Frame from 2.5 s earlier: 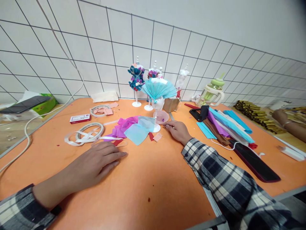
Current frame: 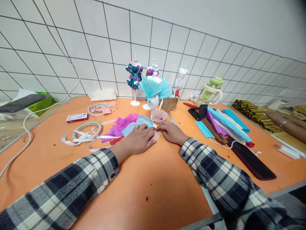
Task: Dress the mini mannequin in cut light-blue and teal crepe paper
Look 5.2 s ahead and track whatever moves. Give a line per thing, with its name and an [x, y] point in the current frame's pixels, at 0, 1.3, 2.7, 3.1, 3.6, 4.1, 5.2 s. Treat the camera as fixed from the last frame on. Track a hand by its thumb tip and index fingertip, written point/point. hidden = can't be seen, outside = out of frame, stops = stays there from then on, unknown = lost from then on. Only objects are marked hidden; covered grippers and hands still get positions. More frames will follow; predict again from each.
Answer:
white mini mannequin with blue paper skirt: [153, 102] [151, 102] [153, 103] [153, 103] [153, 103] [153, 103] [150, 114]
pleated teal crepe paper fan: [151, 87] [148, 88] [152, 88] [152, 88] [152, 88] [151, 89] [139, 113]
light-blue crepe paper square: [145, 121] [143, 121] [144, 164] [152, 179] [151, 175] [152, 174] [145, 181]
left hand: [155, 141]/[154, 137] [152, 138]/[151, 138] [146, 189]/[147, 190] [147, 194]/[143, 190] [143, 193]/[141, 189] [146, 195]/[143, 186] [145, 130]/[151, 134]
right hand: [163, 130]/[156, 131] [163, 132]/[157, 128] [150, 133]/[147, 135] [124, 128]/[117, 124] [158, 140]/[153, 137] [151, 130]/[146, 130] [147, 124]/[145, 129]

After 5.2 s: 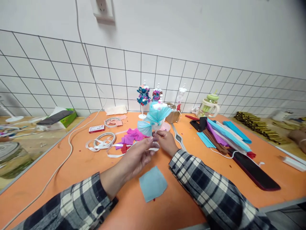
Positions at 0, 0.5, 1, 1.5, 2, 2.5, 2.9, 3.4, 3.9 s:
pleated teal crepe paper fan: [147, 125] [142, 120] [139, 122] [143, 113] [125, 114] [139, 129] [138, 132] [141, 122] [143, 121]
left hand: [153, 137]/[157, 141] [143, 128]/[143, 128] [147, 126]/[140, 124] [150, 117]/[135, 108] [134, 121]/[117, 113] [145, 136]/[130, 120] [143, 133]/[138, 126] [148, 132]/[145, 122] [157, 127]/[157, 126]
right hand: [153, 134]/[152, 139] [152, 134]/[149, 136] [152, 134]/[148, 135] [151, 133]/[148, 134] [150, 133]/[149, 133] [144, 141]/[144, 139] [140, 143]/[142, 142] [148, 131]/[150, 131] [149, 131]/[152, 130]

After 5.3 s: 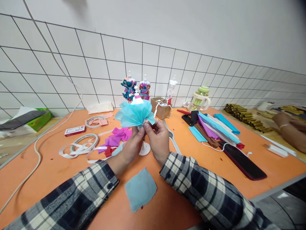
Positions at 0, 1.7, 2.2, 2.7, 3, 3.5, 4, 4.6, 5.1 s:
white mini mannequin with blue paper skirt: [140, 121] hidden [141, 122] [141, 122] [143, 122] [150, 123] [145, 126] [150, 129] [144, 124]
pleated teal crepe paper fan: [134, 115] [128, 117] [127, 115] [127, 115] [131, 115] [143, 119] [150, 114] [155, 121] [148, 111]
right hand: [145, 123]/[146, 125] [142, 125]/[147, 129] [155, 111]/[155, 104] [149, 112]/[153, 111] [155, 112]/[158, 115] [149, 117]/[152, 96] [149, 118]/[155, 120] [160, 103]/[157, 98] [146, 125]/[144, 119]

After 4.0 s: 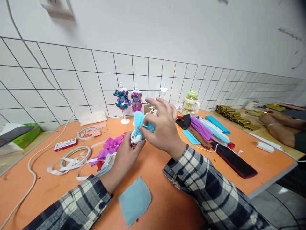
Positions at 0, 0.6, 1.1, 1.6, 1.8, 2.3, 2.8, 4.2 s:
white mini mannequin with blue paper skirt: [137, 135] [142, 137] [136, 132] [140, 135] [138, 133] [139, 130] [130, 130] [129, 127]
pleated teal crepe paper fan: [141, 123] [146, 129] [139, 120] [143, 125] [140, 123] [137, 120] [126, 115] [125, 117]
left hand: [144, 139]/[139, 137] [147, 142]/[144, 140] [141, 136]/[139, 138] [145, 142]/[141, 135] [142, 137]/[140, 134] [141, 136]/[141, 139] [128, 130]/[132, 138] [125, 135]/[120, 133]
right hand: [139, 127]/[146, 128] [148, 113]/[145, 108] [136, 135]/[135, 128] [142, 125]/[143, 126] [151, 114]/[141, 111] [143, 127]/[144, 127] [150, 113]/[152, 107] [135, 147]/[135, 147]

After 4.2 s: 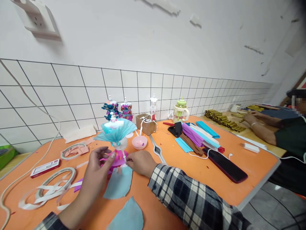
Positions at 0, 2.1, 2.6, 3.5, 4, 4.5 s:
white mini mannequin with blue paper skirt: [119, 142] [124, 142] [124, 142] [124, 142] [124, 142] [129, 141]
pleated teal crepe paper fan: [115, 132] [122, 132] [122, 132] [122, 132] [122, 132] [127, 131]
light-blue crepe paper square: [128, 217] [123, 195] [121, 191] [118, 186] [120, 187] [116, 184]
light-blue crepe paper square: [119, 183] [125, 173] hidden hidden hidden hidden
left hand: [115, 152]/[110, 149] [123, 201]/[132, 188] unknown

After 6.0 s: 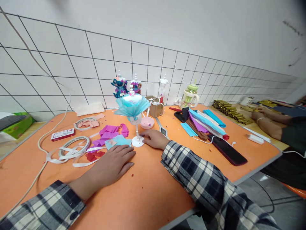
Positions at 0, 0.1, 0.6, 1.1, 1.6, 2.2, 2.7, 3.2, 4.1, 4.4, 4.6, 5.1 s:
white mini mannequin with blue paper skirt: [135, 118] [135, 117] [127, 119] [127, 114] [132, 115] stops
pleated teal crepe paper fan: [132, 107] [132, 107] [120, 110] [121, 103] [129, 105] stops
light-blue crepe paper square: [121, 142] [121, 142] [125, 146] [116, 140] [120, 144] [125, 161] [127, 160] [126, 161] [124, 164] [124, 164] [124, 164] [126, 157]
light-blue crepe paper square: [111, 144] [111, 144] [110, 144] [109, 143] [108, 143] [119, 146] stops
small pale pink paper scrap: hidden hidden hidden hidden hidden [119, 156] [121, 153] [114, 151] [99, 145] stops
left hand: [133, 163]/[136, 155] [133, 163]/[136, 155] [131, 153]/[131, 139] [133, 147]/[136, 141] [121, 158]/[121, 155] [118, 159]/[124, 147] [116, 153]/[119, 146] [106, 143]/[107, 143] [93, 143]/[99, 136] [88, 139]/[95, 134] [110, 159]/[117, 156] [129, 172]/[130, 174]
right hand: [143, 141]/[138, 136] [143, 139]/[140, 135] [145, 136]/[141, 134] [141, 143]/[137, 141] [141, 142]/[137, 142] [134, 163]/[132, 163] [136, 164]/[136, 163] [137, 165]/[135, 164] [135, 170]/[135, 167] [134, 169]/[135, 166] [134, 170]/[135, 166] [135, 168]/[137, 169]

